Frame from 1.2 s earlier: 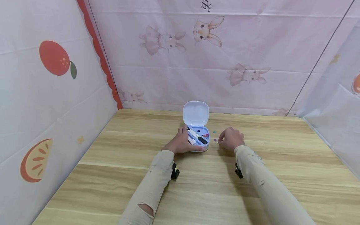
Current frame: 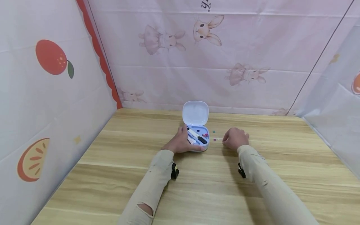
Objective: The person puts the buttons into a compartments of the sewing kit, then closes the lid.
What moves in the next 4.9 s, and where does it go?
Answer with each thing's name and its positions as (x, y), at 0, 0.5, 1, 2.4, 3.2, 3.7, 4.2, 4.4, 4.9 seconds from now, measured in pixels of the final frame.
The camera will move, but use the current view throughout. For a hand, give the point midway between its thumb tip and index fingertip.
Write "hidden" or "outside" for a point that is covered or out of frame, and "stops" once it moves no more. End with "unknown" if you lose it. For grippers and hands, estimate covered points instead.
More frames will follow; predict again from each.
small pale pink button: (219, 139) (218, 136) (216, 133) (205, 136) stops
right hand: (221, 142) (223, 142) (215, 135) (204, 136) (206, 132) (216, 136) (218, 139) (218, 140) (222, 140)

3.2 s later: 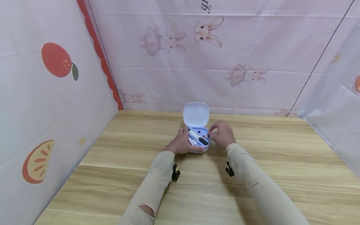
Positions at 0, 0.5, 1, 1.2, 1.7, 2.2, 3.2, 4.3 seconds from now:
small white button: (219, 139) (219, 139) (220, 139) (220, 139) (224, 140) (220, 138) (211, 133) (206, 136)
right hand: (207, 133) (217, 137) (219, 140) (219, 141) (223, 141) (226, 142) (209, 133) (205, 137)

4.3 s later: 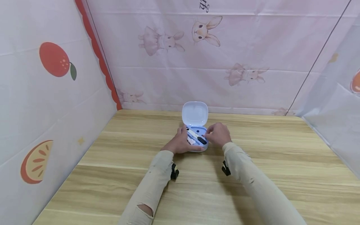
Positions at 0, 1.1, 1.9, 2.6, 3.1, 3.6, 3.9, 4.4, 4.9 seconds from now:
small purple button: hidden (215, 140) (218, 141) (218, 137) (217, 134) (209, 134) (206, 137) stops
right hand: (203, 136) (213, 140) (216, 141) (220, 141) (217, 135) (207, 133) (205, 136) stops

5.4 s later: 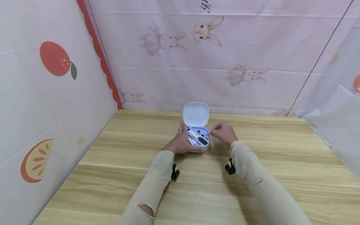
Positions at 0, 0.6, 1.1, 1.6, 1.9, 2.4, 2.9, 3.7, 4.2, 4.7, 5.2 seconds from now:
right hand: (209, 133) (213, 134) (214, 136) (215, 135) (215, 139) (219, 141) (222, 138) (208, 133) (205, 135) stops

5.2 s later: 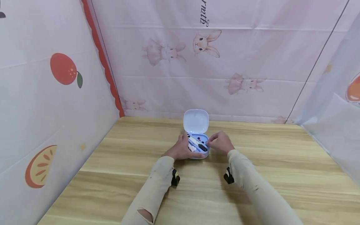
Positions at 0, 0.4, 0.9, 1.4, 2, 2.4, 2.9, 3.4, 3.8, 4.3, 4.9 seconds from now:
left hand: (192, 142) (188, 129) (181, 116) (181, 117) (182, 116) (183, 118) (183, 121) (185, 125) (185, 130) (186, 138) (191, 134)
right hand: (205, 144) (211, 130) (217, 120) (214, 120) (212, 119) (210, 120) (208, 124) (206, 128) (203, 131) (202, 139) (198, 140)

